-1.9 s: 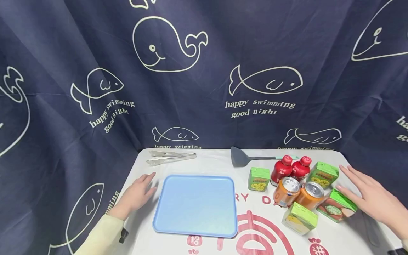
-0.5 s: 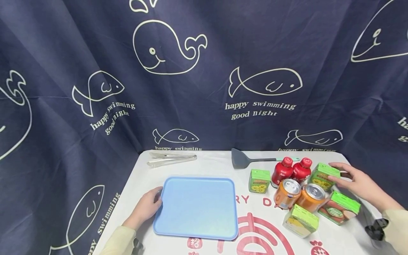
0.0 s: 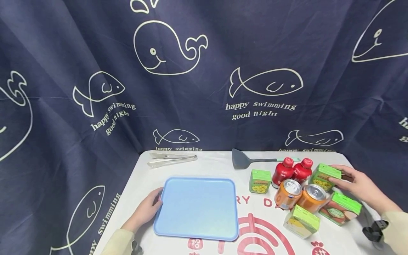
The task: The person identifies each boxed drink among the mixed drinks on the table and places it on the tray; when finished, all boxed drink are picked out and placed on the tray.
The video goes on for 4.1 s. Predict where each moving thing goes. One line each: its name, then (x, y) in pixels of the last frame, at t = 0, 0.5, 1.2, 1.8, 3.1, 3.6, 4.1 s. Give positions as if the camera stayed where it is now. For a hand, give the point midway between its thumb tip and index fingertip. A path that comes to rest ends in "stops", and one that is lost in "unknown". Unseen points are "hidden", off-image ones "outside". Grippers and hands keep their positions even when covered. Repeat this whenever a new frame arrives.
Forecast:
green drink carton with yellow flowers: (326, 178) (326, 178) (330, 177) (339, 167) (327, 147) (310, 146) (292, 148)
right hand: (333, 175) (334, 176) (339, 173) (349, 162) (340, 140) (322, 138) (303, 140)

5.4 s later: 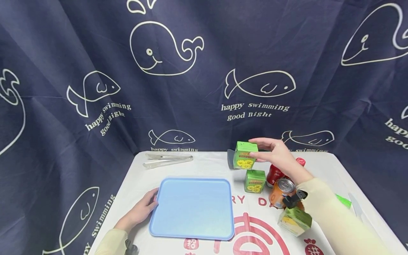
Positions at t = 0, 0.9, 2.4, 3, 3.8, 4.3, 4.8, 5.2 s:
green drink carton with yellow flowers: (245, 155) (217, 165) (183, 181) stops
right hand: (254, 149) (222, 159) (187, 175) (186, 175) (204, 176) (225, 177) (245, 177) (263, 177)

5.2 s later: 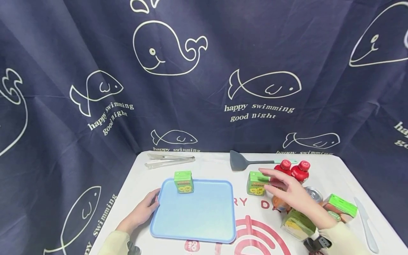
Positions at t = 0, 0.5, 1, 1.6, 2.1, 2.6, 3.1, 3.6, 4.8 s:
right hand: (267, 180) (289, 181) (308, 184) (331, 190) (343, 196) (344, 205) (348, 205) (347, 209) (354, 202)

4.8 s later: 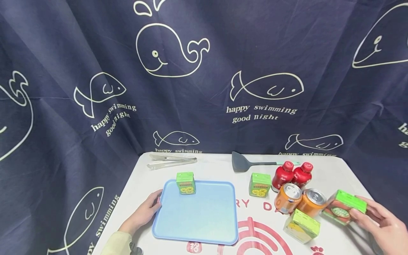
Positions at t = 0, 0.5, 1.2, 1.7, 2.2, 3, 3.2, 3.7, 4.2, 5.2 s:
green and brown drink carton: (344, 207) (350, 202) (350, 196) (347, 191) (331, 188) (311, 186) (307, 187) (294, 186) (285, 185) (264, 189)
right hand: (358, 204) (367, 198) (368, 190) (365, 185) (348, 182) (325, 180) (321, 179) (309, 178) (299, 178) (274, 182)

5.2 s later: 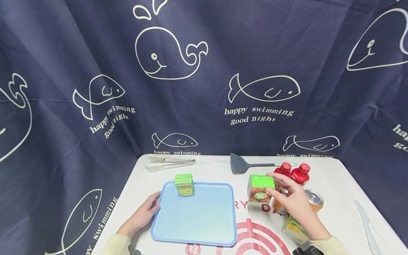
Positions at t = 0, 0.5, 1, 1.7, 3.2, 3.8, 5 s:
green and brown drink carton: (261, 189) (248, 194) (235, 199) (215, 207) (186, 210) (182, 210) (182, 210)
right hand: (271, 183) (257, 188) (244, 194) (223, 201) (192, 205) (189, 205) (212, 202)

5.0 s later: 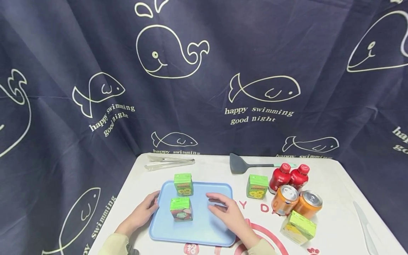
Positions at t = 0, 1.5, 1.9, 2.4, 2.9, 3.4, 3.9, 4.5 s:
right hand: (211, 202) (265, 199) (285, 202) (301, 211) (309, 219) (309, 226) (310, 226) (311, 223)

